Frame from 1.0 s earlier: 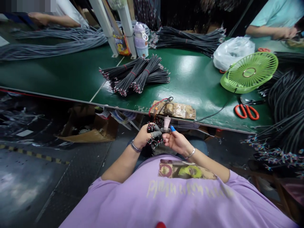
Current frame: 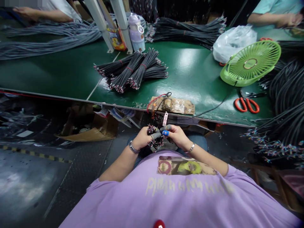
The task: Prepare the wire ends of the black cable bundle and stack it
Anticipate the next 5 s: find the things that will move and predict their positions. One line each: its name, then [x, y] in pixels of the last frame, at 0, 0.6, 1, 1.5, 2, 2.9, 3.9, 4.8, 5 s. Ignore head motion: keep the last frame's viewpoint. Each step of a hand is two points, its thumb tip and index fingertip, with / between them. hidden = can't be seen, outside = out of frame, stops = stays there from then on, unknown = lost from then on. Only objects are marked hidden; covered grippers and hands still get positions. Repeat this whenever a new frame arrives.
left hand: [162, 136]/[160, 136] [162, 135]/[158, 133] [163, 136]/[159, 134] [162, 136]/[159, 134] [162, 136]/[159, 135] [161, 134]/[159, 133] [161, 138]/[159, 137] [161, 129]/[160, 126] [163, 129]/[160, 127]
right hand: [163, 132]/[163, 131] [166, 128]/[165, 129] [165, 130]/[164, 131] [164, 130]/[164, 131] [165, 132]/[164, 131] [165, 132]/[164, 132] [166, 130]/[166, 134] [168, 115]/[167, 123] [168, 112]/[161, 119]

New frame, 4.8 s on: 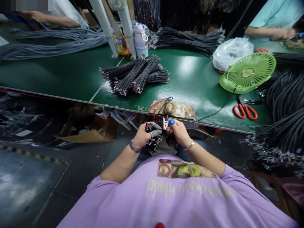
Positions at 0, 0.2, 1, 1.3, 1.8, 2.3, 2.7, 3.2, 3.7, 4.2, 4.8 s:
black cable bundle: [152, 136] [153, 136] [155, 137] [157, 139] [156, 140] [156, 140] [157, 141] [157, 141] [157, 141] [157, 141] [156, 147]
left hand: [162, 132]/[161, 130] [164, 133]/[161, 131] [163, 134]/[160, 135] [164, 137]/[161, 135] [164, 139]/[163, 136] [164, 137]/[160, 138] [159, 136]/[159, 136] [160, 136]/[159, 136] [160, 137]/[159, 137] [158, 137]/[159, 136] [161, 144]/[162, 144]
right hand: [169, 119]/[168, 126] [169, 116]/[162, 123] [171, 122]/[167, 129] [163, 133]/[164, 132] [162, 135]/[164, 135] [164, 136]/[164, 134] [167, 132]/[167, 133] [167, 132]/[165, 133] [167, 132]/[165, 133] [165, 134]/[164, 134] [166, 133]/[167, 134]

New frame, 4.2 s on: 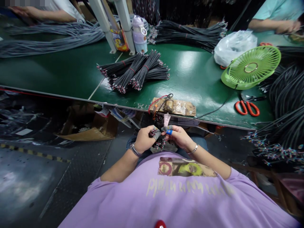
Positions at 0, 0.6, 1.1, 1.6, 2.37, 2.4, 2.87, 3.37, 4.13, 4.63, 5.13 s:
black cable bundle: [157, 139] [157, 144] [156, 145] [155, 133] [156, 133] [156, 133] [156, 135] [156, 138] [153, 133] [155, 137] [155, 138]
left hand: [159, 135]/[159, 134] [162, 142]/[163, 142] [162, 142]/[161, 143] [160, 129]/[160, 128] [163, 130]/[162, 129] [163, 130]/[162, 129] [164, 131]/[162, 131] [166, 137]/[165, 138] [160, 131]/[161, 132] [162, 137]/[160, 136] [163, 135]/[163, 134]
right hand: [166, 132]/[164, 132] [166, 131]/[167, 132] [164, 137]/[166, 133] [169, 115]/[164, 122] [168, 115]/[164, 119] [168, 114]/[164, 119] [172, 116]/[166, 123] [156, 150]/[155, 144] unknown

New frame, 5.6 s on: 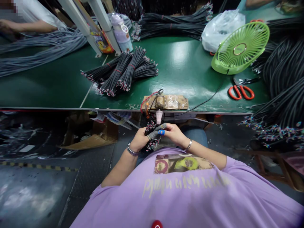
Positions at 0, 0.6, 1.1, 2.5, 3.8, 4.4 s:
left hand: [159, 133]/[157, 134] [158, 135]/[157, 134] [155, 135]/[155, 133] [155, 128]/[155, 125] [160, 137]/[159, 132] [155, 132]/[154, 132]
right hand: [158, 132]/[158, 130] [161, 128]/[161, 129] [162, 125]/[161, 128] [163, 110]/[158, 117] [155, 132]/[158, 130] [160, 126]/[159, 128]

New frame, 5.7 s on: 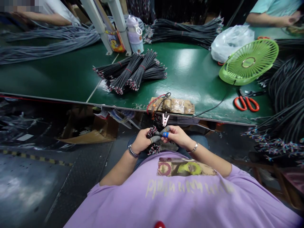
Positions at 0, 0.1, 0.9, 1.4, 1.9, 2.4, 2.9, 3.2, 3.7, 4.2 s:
black cable bundle: [153, 139] [154, 141] [152, 131] [151, 133] [151, 135] [149, 128] [151, 130] [151, 130] [154, 135] [153, 136]
left hand: [161, 139]/[160, 136] [162, 140]/[159, 137] [161, 128]/[159, 127] [160, 130]/[158, 130] [160, 133]/[158, 133] [159, 126]/[157, 126] [160, 127]/[159, 127] [161, 128]/[159, 128] [163, 134]/[161, 132] [163, 137]/[161, 134]
right hand: [162, 135]/[164, 135] [163, 135]/[164, 136] [168, 112]/[163, 118] [170, 115]/[165, 123] [164, 126]/[167, 129] [166, 113]/[164, 120] [166, 115]/[162, 117] [170, 116]/[165, 120] [165, 130]/[165, 131] [162, 131]/[165, 132]

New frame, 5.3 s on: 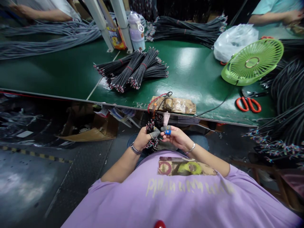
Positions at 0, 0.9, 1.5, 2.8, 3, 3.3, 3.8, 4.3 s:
black cable bundle: [152, 136] [151, 134] [155, 138] [152, 128] [151, 128] [152, 133] [158, 137] [155, 135]
left hand: [161, 133]/[158, 133] [161, 132]/[159, 133] [163, 138]/[160, 132] [161, 126]/[158, 123] [161, 127]/[157, 124] [161, 131]/[158, 129] [164, 138]/[164, 130] [164, 135]/[162, 133]
right hand: [165, 132]/[165, 130] [164, 134]/[164, 131] [164, 134]/[166, 136] [168, 113]/[163, 117] [171, 114]/[164, 120] [171, 120]/[169, 129] [160, 133]/[161, 129] [164, 130]/[168, 130]

